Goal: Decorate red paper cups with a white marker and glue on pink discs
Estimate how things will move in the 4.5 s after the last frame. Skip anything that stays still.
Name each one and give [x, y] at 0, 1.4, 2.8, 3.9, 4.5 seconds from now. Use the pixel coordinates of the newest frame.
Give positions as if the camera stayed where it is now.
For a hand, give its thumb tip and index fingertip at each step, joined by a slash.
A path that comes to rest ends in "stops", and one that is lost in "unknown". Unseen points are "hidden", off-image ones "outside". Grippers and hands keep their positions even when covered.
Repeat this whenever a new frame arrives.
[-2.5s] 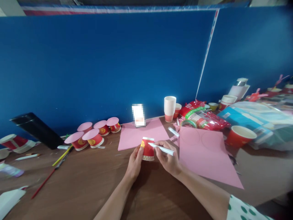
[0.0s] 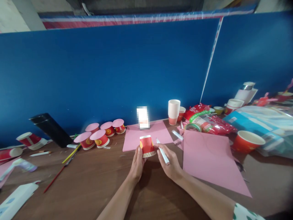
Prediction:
red paper cup with gold emblem: [147, 146] [147, 147] [140, 146] [140, 151] [137, 150]
left hand: [140, 148]/[145, 143] [151, 154]/[141, 145] [134, 148]/[140, 145] [134, 148]/[141, 145] [129, 147]/[141, 145]
right hand: [160, 151]/[154, 146] [162, 146]/[159, 141] [160, 148]/[158, 141] [157, 154]/[156, 140] [155, 156]/[155, 141]

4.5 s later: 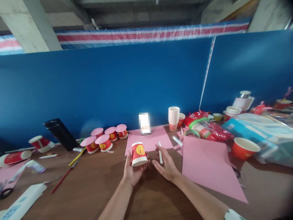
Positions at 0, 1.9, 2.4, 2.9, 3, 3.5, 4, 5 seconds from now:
red paper cup with gold emblem: [139, 154] [150, 161] [147, 160] [147, 159] [147, 160] [149, 161] stops
white marker pen: [161, 155] [171, 140] stops
pale blue and white glue stick: [178, 141] hidden hidden [173, 137] [171, 139] [166, 162] [166, 199] [172, 194]
small translucent glue cap: hidden hidden hidden hidden hidden [163, 152] [158, 185] [129, 162]
left hand: [132, 151]/[143, 150] [153, 164]/[148, 152] [151, 163]/[145, 151] [150, 163]/[144, 150] [150, 163]/[145, 150] [147, 161]/[141, 150] [161, 189]/[163, 176] [130, 162]/[130, 158]
right hand: [155, 161]/[156, 146] [170, 140]/[172, 137] [173, 140]/[175, 137] [171, 137]/[172, 137] [169, 138]/[169, 137] [166, 154]/[161, 155] [165, 182]/[161, 193] [170, 186]/[169, 191]

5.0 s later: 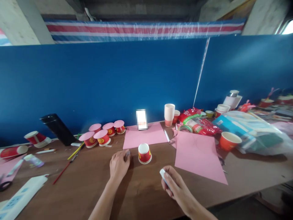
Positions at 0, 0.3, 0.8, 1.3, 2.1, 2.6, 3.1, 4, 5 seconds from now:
pale blue and white glue stick: [165, 178] [163, 167] [155, 143] [156, 145] [159, 145] [159, 145] [156, 148] [156, 149] [158, 146]
left hand: [128, 155]/[128, 151] [124, 156]/[122, 149] [147, 155]/[138, 144] [148, 154]/[143, 145] stops
right hand: [163, 172]/[163, 177] [162, 163]/[161, 165] [153, 143]/[154, 140] [155, 144]/[153, 141] [158, 144]/[157, 144] [159, 144]/[158, 145] [155, 149]/[154, 148] [154, 150]/[154, 149] [157, 146]/[157, 145]

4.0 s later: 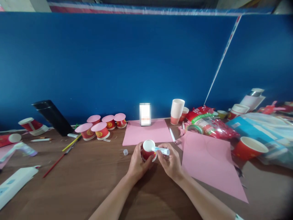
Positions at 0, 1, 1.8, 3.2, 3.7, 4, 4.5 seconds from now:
right hand: [159, 151]/[158, 150] [162, 147]/[162, 146] [164, 145]/[164, 146] [163, 146]/[163, 147] [163, 145]/[163, 146] [161, 146]/[162, 147] [163, 144]/[163, 145]

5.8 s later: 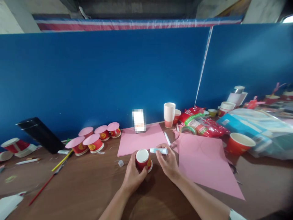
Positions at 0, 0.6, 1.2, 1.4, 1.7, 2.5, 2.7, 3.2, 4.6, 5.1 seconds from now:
pale blue and white glue stick: [159, 151] [156, 157] [158, 156] [160, 152] [159, 154] [160, 152] [159, 152] [160, 153] [156, 169] [160, 156]
right hand: [158, 151]/[158, 151] [155, 159]/[154, 157] [156, 158]/[156, 156] [159, 152]/[159, 152] [157, 154]/[157, 154] [158, 152]/[159, 153] [157, 152]/[158, 152] [158, 153]/[159, 154] [154, 169]/[153, 168] [158, 156]/[159, 155]

